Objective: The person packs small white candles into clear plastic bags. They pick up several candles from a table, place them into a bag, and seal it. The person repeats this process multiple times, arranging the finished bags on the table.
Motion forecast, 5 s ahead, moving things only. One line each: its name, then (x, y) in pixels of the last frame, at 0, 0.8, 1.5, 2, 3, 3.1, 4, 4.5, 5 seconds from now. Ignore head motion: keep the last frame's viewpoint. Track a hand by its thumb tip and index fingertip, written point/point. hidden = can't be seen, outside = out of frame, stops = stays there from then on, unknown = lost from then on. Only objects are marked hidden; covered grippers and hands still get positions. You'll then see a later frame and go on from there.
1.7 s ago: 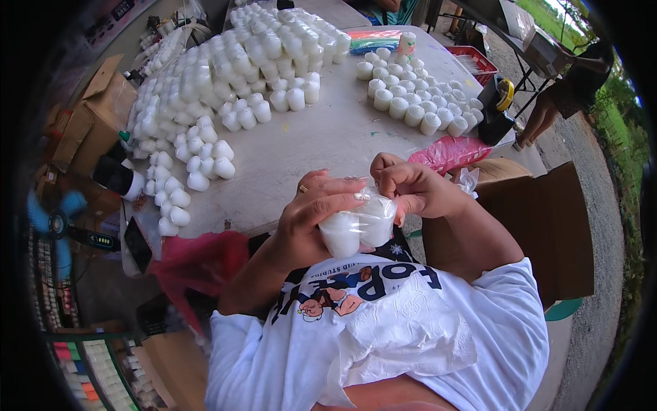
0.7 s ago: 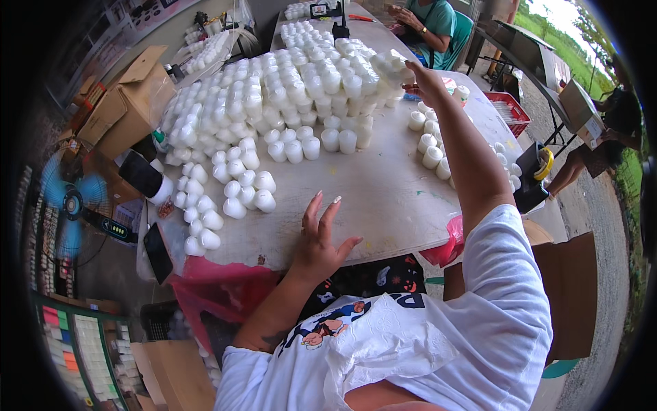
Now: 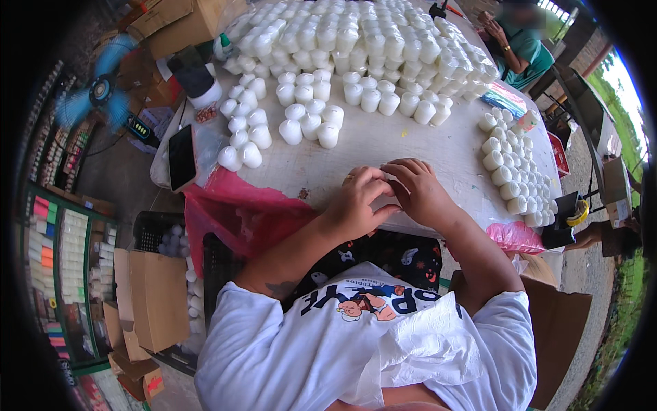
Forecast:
clear plastic bag: hidden (214, 145) (214, 142) (208, 141) (416, 197) (419, 191) (421, 207) (414, 204) (413, 198)
left hand: (393, 207)/(390, 191) (213, 158)/(217, 148) (208, 141)/(208, 138) (195, 127)/(198, 128) (423, 204)/(421, 153) (418, 253)/(438, 210) (411, 204)/(410, 197) (419, 235)/(423, 180) (391, 201)/(389, 199)
right hand: (391, 192)/(386, 169) (347, 215)/(342, 198) (347, 216)/(340, 198) (348, 216)/(340, 199) (430, 214)/(423, 216) (433, 209)/(424, 210) (424, 226)/(431, 206) (433, 197)/(435, 185) (416, 222)/(445, 179)

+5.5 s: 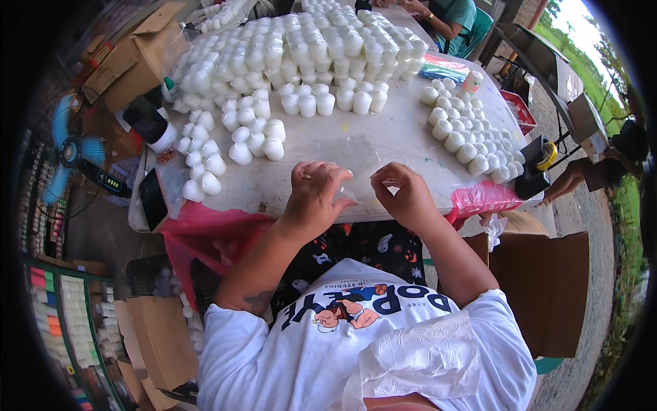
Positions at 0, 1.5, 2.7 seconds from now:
clear plastic bag: (359, 177) (338, 168) (320, 153)
small white candle: (273, 149) (349, 182) (345, 153)
small white candle: (275, 130) (275, 130) (285, 118)
left hand: (351, 200)/(348, 186) (330, 186)/(335, 165) (336, 194)/(345, 168)
right hand: (376, 188)/(377, 182) (349, 196)/(355, 167) (287, 129)/(289, 102)

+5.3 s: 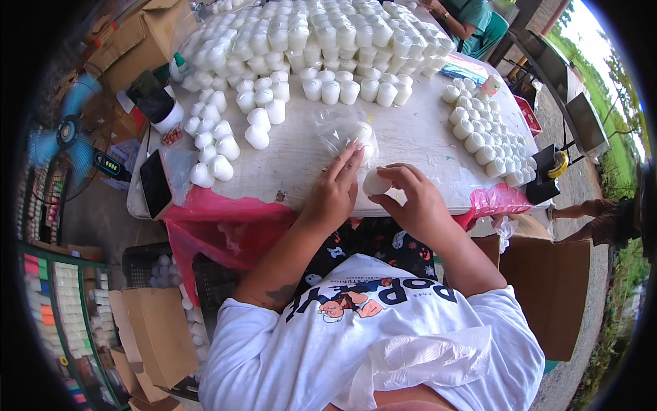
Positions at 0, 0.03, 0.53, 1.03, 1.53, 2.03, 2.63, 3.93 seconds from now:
clear plastic bag: (347, 140) (347, 140) (345, 138) (342, 134) (348, 157) (341, 134) (354, 149) (346, 139)
small white candle: (360, 133) (360, 132) (353, 126) (345, 122) (346, 121) (346, 120) hidden (350, 119)
small white candle: (362, 151) (364, 150) (359, 143) (347, 139) (346, 139) (344, 138) (341, 139) (338, 133)
small white candle: (376, 182) (372, 183) (374, 158) (365, 148) (365, 148) (365, 147) (362, 140) (363, 138)
small white candle: (257, 138) (257, 138) (257, 138) (257, 138) (266, 133) (366, 171) (351, 156) (348, 154)
small white candle: (259, 119) (259, 119) (259, 119) (259, 119) (259, 119) (259, 119) (259, 119) (379, 168)
left hand: (352, 176)/(364, 154) (351, 175)/(363, 151) (352, 183)/(371, 160) (359, 186)/(369, 168) (362, 188)/(373, 167) (349, 180)/(365, 154) (363, 194)/(375, 176) (351, 189)/(375, 164)
right hand: (377, 195)/(382, 170) (372, 199)/(377, 174) (367, 169)/(371, 139) (386, 152)/(374, 124) (283, 138)/(257, 122) (364, 189)/(368, 169) (293, 127)/(280, 99) (366, 183)/(382, 144)

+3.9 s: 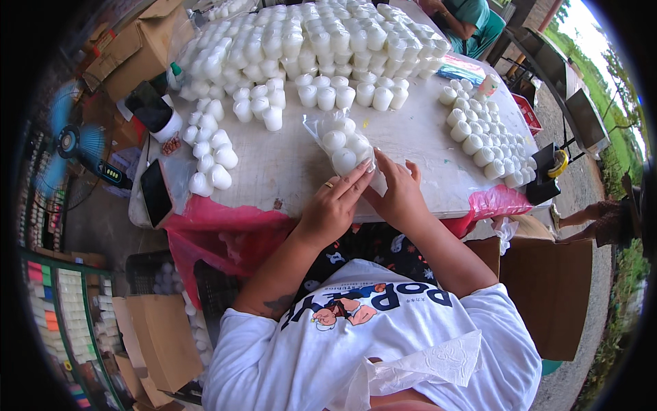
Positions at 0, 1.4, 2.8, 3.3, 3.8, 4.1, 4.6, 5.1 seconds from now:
clear plastic bag: (342, 146) (341, 146) (345, 140) (348, 138) (349, 132) (352, 133) (354, 141) (352, 139)
small white candle: (345, 126) (345, 126) (354, 126) (357, 131) (357, 129) stops
small white candle: (344, 161) (344, 161) (351, 162) hidden hidden hidden (356, 169) (359, 166)
small white candle: (376, 175) (410, 156) stops
left hand: (348, 196)/(371, 171) (353, 194)/(363, 178) (353, 171)/(342, 128) (355, 177)/(348, 143) (349, 178)/(341, 129) (356, 182)/(348, 131) (367, 202)/(347, 134) (359, 186)/(352, 141)
right hand: (364, 190)/(378, 150) (368, 174)/(362, 149) (373, 175)/(362, 149) (363, 175)/(360, 155) (361, 173)/(357, 146) (367, 180)/(361, 153) (372, 183)/(363, 156) (380, 186)/(373, 161)

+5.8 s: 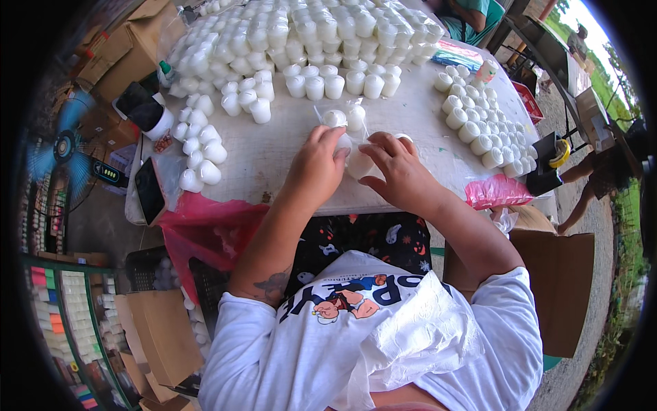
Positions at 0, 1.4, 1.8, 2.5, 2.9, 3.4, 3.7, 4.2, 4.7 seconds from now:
small white candle: (343, 145) (345, 148) (350, 152) (357, 150) (357, 134) (358, 134) (358, 134) (358, 134) hidden
small white candle: (360, 162) (438, 161) stops
small white candle: (403, 141) (403, 141) (403, 141) (403, 141) (403, 141) (401, 157) (377, 182) (360, 165) (351, 152)
small white candle: (261, 111) (261, 111) (261, 111) (261, 111) (261, 111) (264, 107) (272, 110) (301, 145) (337, 200)
left hand: (343, 149)/(342, 128) (334, 175)/(322, 131) (340, 174)/(327, 136) (341, 176)/(331, 138) (348, 178)/(326, 135) (281, 112)/(263, 99) (282, 117)/(254, 92) (311, 156)/(290, 125) (335, 209)/(342, 170)
right hand: (368, 180)/(363, 149) (361, 180)/(362, 164) (352, 170)/(369, 156) (360, 161)/(365, 131) (394, 178)/(388, 129) (398, 170)/(407, 144) (373, 197)/(385, 171) (369, 185)/(377, 168) (345, 169)/(350, 129)

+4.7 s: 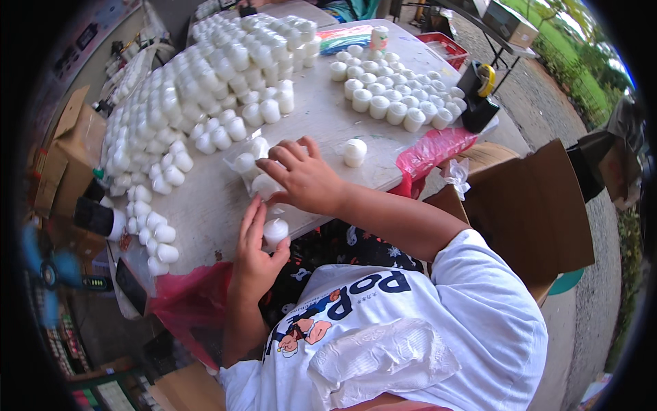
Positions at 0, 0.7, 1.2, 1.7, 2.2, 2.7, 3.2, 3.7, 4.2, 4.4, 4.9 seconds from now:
clear plastic bag: (257, 172) (289, 163) stops
small white candle: (266, 186) (293, 178) stops
small white candle: (275, 232) (447, 189) (461, 192) (471, 204) (473, 208) stops
left hand: (279, 240)/(267, 204) (450, 202)/(448, 177) (469, 206)/(466, 179) (473, 218)/(472, 193) (471, 219)/(477, 196) stops
right hand: (274, 201)/(260, 164) (480, 255)/(482, 252) (490, 239)/(489, 227) (491, 226)/(495, 205) (489, 226)/(491, 215) (488, 228)/(491, 216) (489, 231)/(489, 218) (490, 230)/(491, 217) (490, 230)/(490, 217) (490, 231)/(490, 218) (494, 229)/(496, 215)

